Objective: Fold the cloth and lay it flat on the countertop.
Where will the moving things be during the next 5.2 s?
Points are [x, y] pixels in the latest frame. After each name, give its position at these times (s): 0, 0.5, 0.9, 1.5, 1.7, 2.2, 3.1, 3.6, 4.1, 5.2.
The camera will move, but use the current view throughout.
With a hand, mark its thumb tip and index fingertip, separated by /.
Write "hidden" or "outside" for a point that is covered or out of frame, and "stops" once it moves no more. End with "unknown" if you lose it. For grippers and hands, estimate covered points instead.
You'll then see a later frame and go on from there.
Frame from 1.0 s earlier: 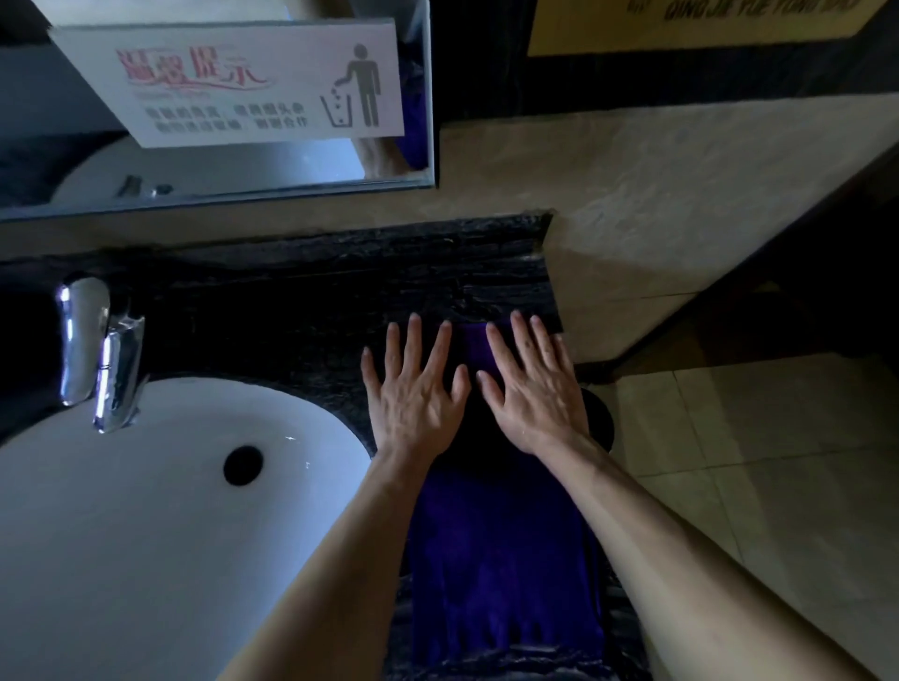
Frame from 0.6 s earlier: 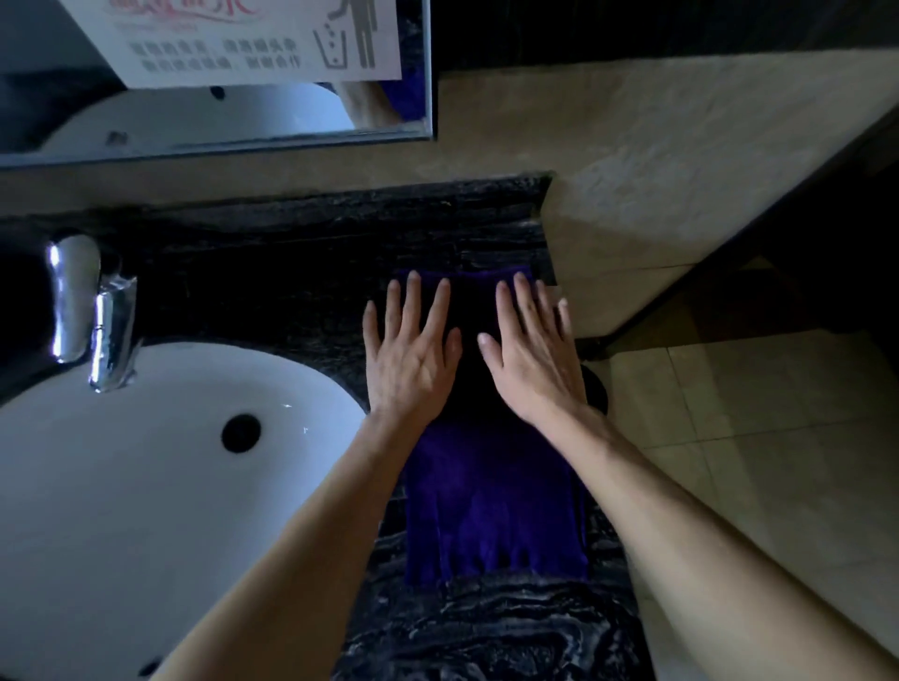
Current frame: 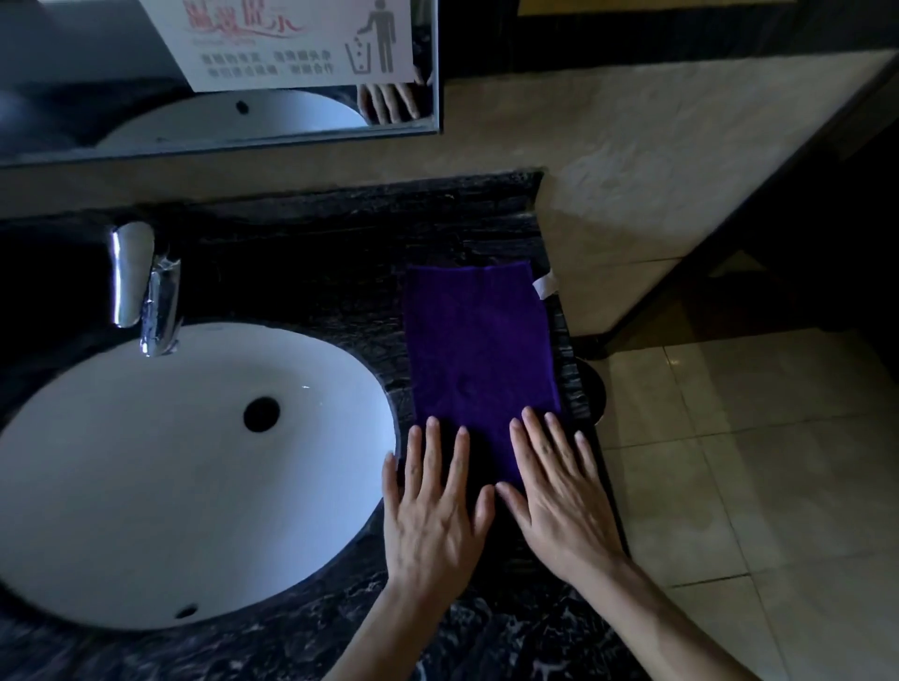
purple cloth: [487, 400] [487, 400] [487, 400] [483, 372] [483, 376] [490, 432] [490, 437] [490, 437] [487, 433] [448, 271]
left hand: [480, 486]/[455, 431] [462, 417]/[451, 371] [416, 277]/[414, 257] [396, 242]/[402, 230] [391, 261]/[396, 257] [409, 466]/[413, 465] [477, 412]/[470, 371] [473, 420]/[446, 372] [472, 433]/[454, 387] [433, 268]/[418, 236]
right hand: [503, 478]/[522, 421] [528, 389]/[540, 355] [520, 281]/[515, 263] [525, 245]/[521, 239] [539, 258]/[538, 253] [571, 451]/[571, 445] [496, 410]/[496, 365] [494, 414]/[517, 363] [492, 432]/[505, 384] [449, 265]/[460, 234]

